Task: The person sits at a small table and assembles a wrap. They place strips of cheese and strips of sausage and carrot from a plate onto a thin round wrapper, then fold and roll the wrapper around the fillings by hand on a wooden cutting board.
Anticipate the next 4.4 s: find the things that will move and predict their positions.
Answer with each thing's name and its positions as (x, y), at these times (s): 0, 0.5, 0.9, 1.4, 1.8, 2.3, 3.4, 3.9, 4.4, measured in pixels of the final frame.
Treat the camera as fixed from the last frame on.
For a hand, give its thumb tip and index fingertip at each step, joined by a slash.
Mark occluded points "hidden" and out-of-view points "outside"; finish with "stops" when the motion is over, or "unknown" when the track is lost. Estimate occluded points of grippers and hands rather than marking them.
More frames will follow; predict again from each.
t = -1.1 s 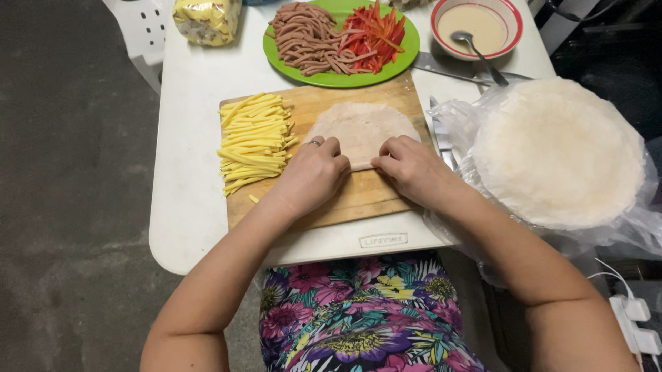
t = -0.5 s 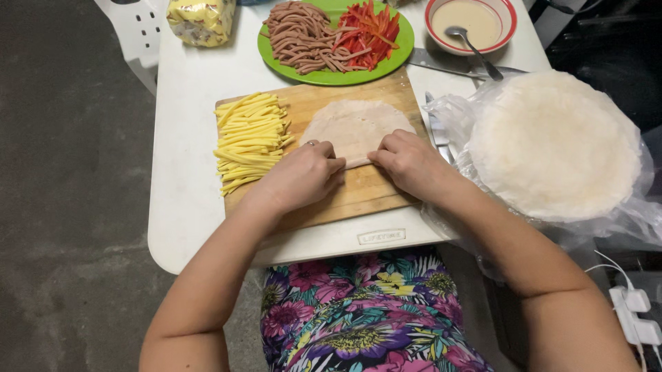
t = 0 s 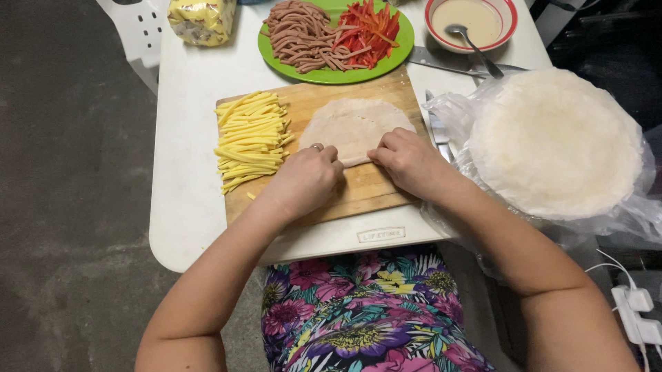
left hand: (337, 180)/(332, 176) (337, 173)/(331, 168) (338, 169)/(334, 162) (336, 158)/(336, 149) (338, 160)/(339, 157) (339, 164)/(337, 158) (335, 161)/(331, 159) (330, 160)/(332, 152) (328, 160)/(326, 157)
right hand: (379, 163)/(373, 156) (377, 164)/(374, 157) (379, 162)/(374, 156) (380, 160)/(372, 153) (375, 164)/(372, 155) (381, 160)/(370, 151) (381, 156)/(372, 147) (380, 152)/(371, 144) (377, 150)/(371, 143)

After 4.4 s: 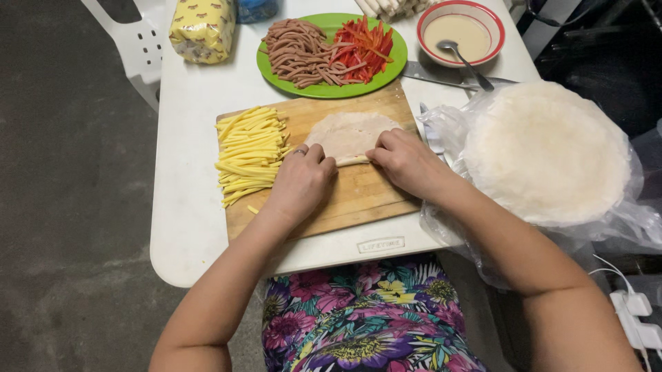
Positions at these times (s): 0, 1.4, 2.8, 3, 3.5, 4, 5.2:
thin round wrapper with filling: (353, 137) (350, 135) (353, 170) (349, 168) (353, 169) (352, 169) (346, 170)
left hand: (328, 174)/(325, 170) (327, 166)/(327, 161) (334, 204)/(336, 184) (346, 205)/(350, 177) (360, 208)/(369, 179) (365, 207)/(385, 177) (323, 202)/(324, 187)
right hand: (376, 162)/(370, 156) (378, 156)/(367, 146) (383, 200)/(366, 180) (380, 195)/(362, 175) (397, 192)/(394, 184) (409, 187)/(405, 177) (380, 195)/(373, 182)

